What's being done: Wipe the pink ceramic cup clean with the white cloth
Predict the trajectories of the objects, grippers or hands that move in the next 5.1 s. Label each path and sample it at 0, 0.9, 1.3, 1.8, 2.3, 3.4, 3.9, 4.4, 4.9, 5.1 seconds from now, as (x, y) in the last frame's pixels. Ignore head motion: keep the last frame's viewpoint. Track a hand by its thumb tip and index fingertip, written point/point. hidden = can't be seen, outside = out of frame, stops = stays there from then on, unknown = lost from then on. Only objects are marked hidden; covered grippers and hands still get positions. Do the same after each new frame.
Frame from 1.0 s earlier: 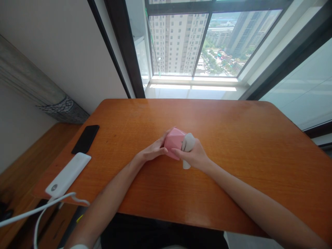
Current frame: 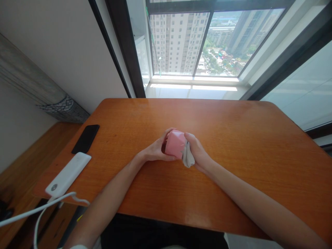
pink ceramic cup: (176, 145) (172, 146) (173, 145) (176, 145) (175, 143) (173, 146) (177, 145) (176, 157) (172, 155) (170, 154)
white cloth: (188, 154) (180, 159) (180, 156) (190, 154) (189, 153) (181, 158) (192, 150) (192, 162) (188, 162) (185, 162)
left hand: (177, 162)/(177, 128) (172, 154)/(182, 143) (166, 144)/(180, 137) (170, 157)/(174, 124) (177, 162)/(177, 130) (174, 155)/(182, 144) (173, 169)/(170, 124) (171, 175)/(173, 159) (170, 171)/(170, 156) (172, 168)/(171, 148)

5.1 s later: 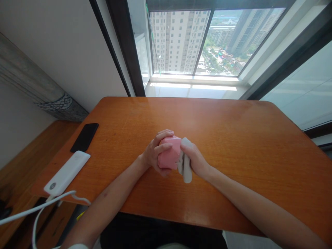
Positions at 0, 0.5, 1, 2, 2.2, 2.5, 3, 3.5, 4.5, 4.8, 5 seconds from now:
pink ceramic cup: (170, 153) (169, 148) (171, 147) (168, 149) (171, 148) (170, 146) (170, 151) (170, 149) (171, 155) (170, 150) (172, 149)
white cloth: (185, 160) (181, 157) (176, 160) (184, 154) (180, 156) (177, 156) (187, 157) (177, 157) (190, 159) (185, 156) (177, 160)
left hand: (171, 166)/(170, 147) (168, 156)/(175, 135) (165, 142)/(179, 134) (165, 161)/(172, 137) (166, 142)/(178, 135) (159, 130)/(180, 132) (172, 171)/(172, 145) (165, 140)/(178, 137) (165, 173)/(169, 152) (160, 157)/(171, 139) (167, 140)/(182, 139)
right hand: (178, 143)/(173, 152) (169, 162)/(182, 167) (168, 162)/(174, 166) (167, 165)/(175, 159) (168, 169)/(178, 166) (172, 163)/(178, 166) (174, 145)/(168, 141) (167, 168)/(174, 167) (177, 142)/(172, 147) (169, 162)/(178, 164) (166, 169)/(177, 170)

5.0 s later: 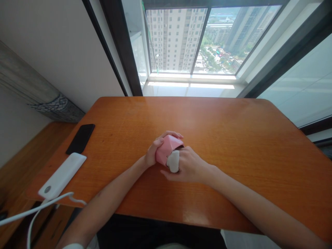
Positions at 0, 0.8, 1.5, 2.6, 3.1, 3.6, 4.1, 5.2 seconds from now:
white cloth: (174, 160) (185, 158) (174, 157) (175, 155) (186, 153) (183, 157) (172, 161) (177, 152)
right hand: (162, 169)/(173, 170) (174, 141)/(166, 140) (167, 161)/(174, 166) (165, 163)/(174, 166) (173, 141)/(172, 142) (170, 147)/(174, 152) (167, 169)/(173, 171) (161, 163)/(174, 162)

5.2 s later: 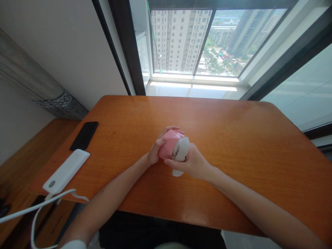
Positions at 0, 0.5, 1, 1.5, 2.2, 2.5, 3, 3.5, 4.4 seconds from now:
pink ceramic cup: (170, 144) (170, 143) (173, 148) (173, 143) (176, 143) (172, 141) (173, 141) (178, 142) (175, 138)
white cloth: (181, 151) (182, 148) (189, 155) (176, 154) (192, 150) (186, 148) (180, 154) (194, 149) (189, 147)
left hand: (166, 138)/(178, 131) (160, 130)/(175, 123) (173, 164)/(173, 137) (168, 134)/(178, 131) (173, 157)/(172, 127) (166, 148)/(171, 127) (165, 141)/(173, 125) (167, 151)/(171, 123) unknown
right hand: (166, 161)/(179, 161) (172, 158)/(179, 158) (175, 146)/(171, 140) (171, 162)/(176, 163) (179, 139)/(175, 137) (169, 158)/(181, 158) (174, 157)/(178, 160) (184, 134)/(182, 136) (173, 154)/(182, 156)

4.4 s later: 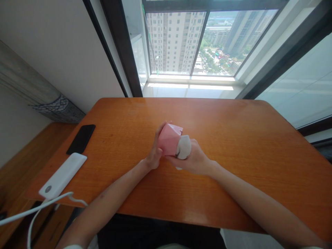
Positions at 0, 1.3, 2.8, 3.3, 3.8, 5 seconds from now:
pink ceramic cup: (170, 139) (169, 146) (174, 142) stops
right hand: (168, 155)/(176, 156) (166, 151)/(172, 149) (177, 130)/(174, 135) (168, 157)/(174, 158) (175, 133)/(174, 136) (175, 135)/(176, 139)

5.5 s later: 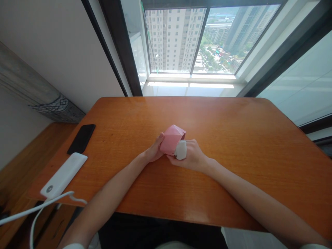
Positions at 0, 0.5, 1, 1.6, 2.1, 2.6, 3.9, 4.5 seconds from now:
white cloth: (181, 150) (187, 148) (180, 151) (185, 148) (181, 148) (186, 149) (176, 151) (190, 147)
left hand: (161, 132)/(181, 138) (167, 139)/(178, 132) (163, 131)/(180, 137) (171, 142)/(179, 133) (164, 135)/(180, 134) (168, 141)/(176, 129) (158, 127)/(176, 131) (176, 163)/(179, 133)
right hand: (170, 155)/(178, 158) (174, 136)/(177, 140) (167, 158)/(176, 159) (171, 143)/(180, 147) (170, 154)/(178, 156) (172, 139)/(175, 142) (168, 152)/(168, 154) (186, 133)/(182, 139)

